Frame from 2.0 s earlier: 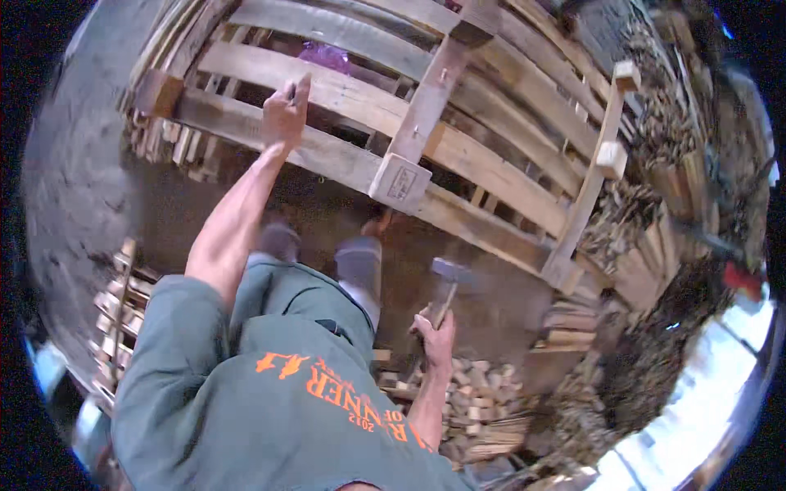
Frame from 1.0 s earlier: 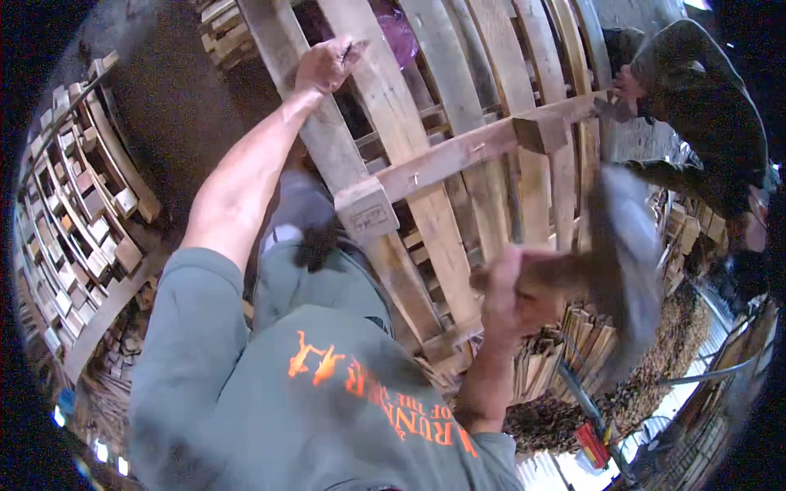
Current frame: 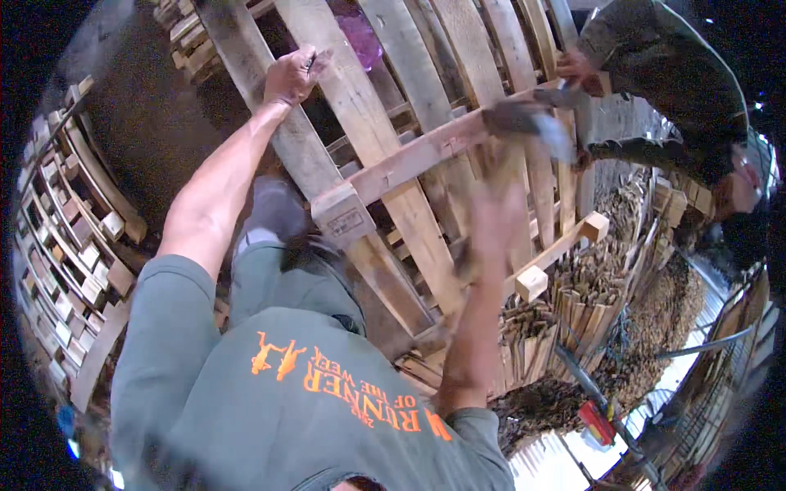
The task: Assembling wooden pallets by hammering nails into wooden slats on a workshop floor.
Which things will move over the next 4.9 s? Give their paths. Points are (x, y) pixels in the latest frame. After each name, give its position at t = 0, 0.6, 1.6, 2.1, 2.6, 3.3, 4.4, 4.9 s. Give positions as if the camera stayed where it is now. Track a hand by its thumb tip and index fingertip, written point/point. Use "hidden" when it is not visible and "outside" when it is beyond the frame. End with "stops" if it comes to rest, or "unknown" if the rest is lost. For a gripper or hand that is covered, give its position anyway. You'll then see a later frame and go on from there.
claw hammer with wooden handle: (510, 153) (462, 215) outside hidden outside outside outside outside
left hand: (327, 56)/(304, 63) (307, 65)/(312, 60) (284, 16)/(268, 24) (283, 25)/(270, 30) (287, 22)/(273, 26) (286, 30)/(274, 34) (278, 28)/(270, 36) (291, 31)/(276, 32)
right hand: (482, 189)/(500, 184) (426, 235)/(440, 230) outside outside outside (314, 7)/(316, 5) outside outside

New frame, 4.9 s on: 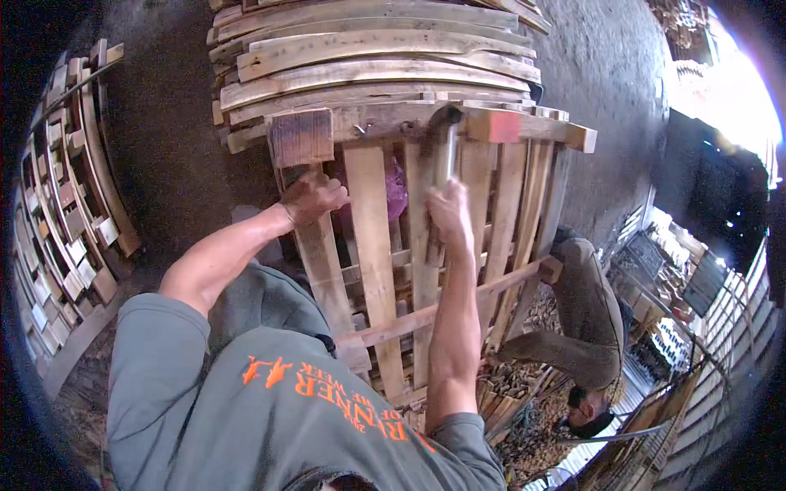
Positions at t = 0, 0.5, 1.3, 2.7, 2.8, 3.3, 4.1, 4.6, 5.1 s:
claw hammer with wooden handle: (443, 157) (554, 219) (427, 199) (378, 440) (390, 448) (414, 414) (415, 414) (406, 403) (403, 402)
left hand: (349, 202)/(336, 198) (343, 204)/(332, 200) (350, 189)/(343, 187) (366, 379)/(358, 387) (363, 378)/(356, 387) (379, 408)/(369, 408) (397, 398)/(388, 392) (399, 400)/(388, 396) (394, 397)/(384, 391)
right hand: (449, 195)/(448, 194) (480, 204)/(485, 202) (403, 225)/(402, 222) (357, 439)/(358, 440) (371, 446)/(372, 447) (403, 425)/(408, 424) (405, 425)/(408, 423) (396, 412)/(398, 409) (402, 411)/(404, 409)

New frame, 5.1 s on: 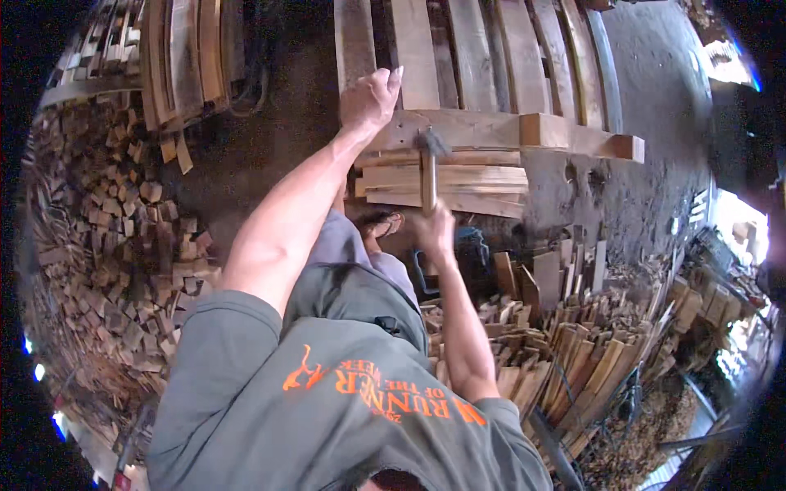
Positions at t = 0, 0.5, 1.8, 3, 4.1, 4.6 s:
claw hammer with wooden handle: (427, 176) (611, 105) (520, 149) (485, 171) (469, 170) (657, 208)
left hand: (399, 76)/(381, 87) (385, 70)/(372, 82) (392, 71)/(375, 81) (394, 58)/(376, 74) (379, 62)/(363, 76) (368, 64)/(354, 78)
right hand: (423, 214)/(430, 211) (541, 133)/(543, 136) (526, 171)/(529, 173) (464, 193)/(469, 196) (447, 202)/(449, 197) (609, 203)/(612, 207)

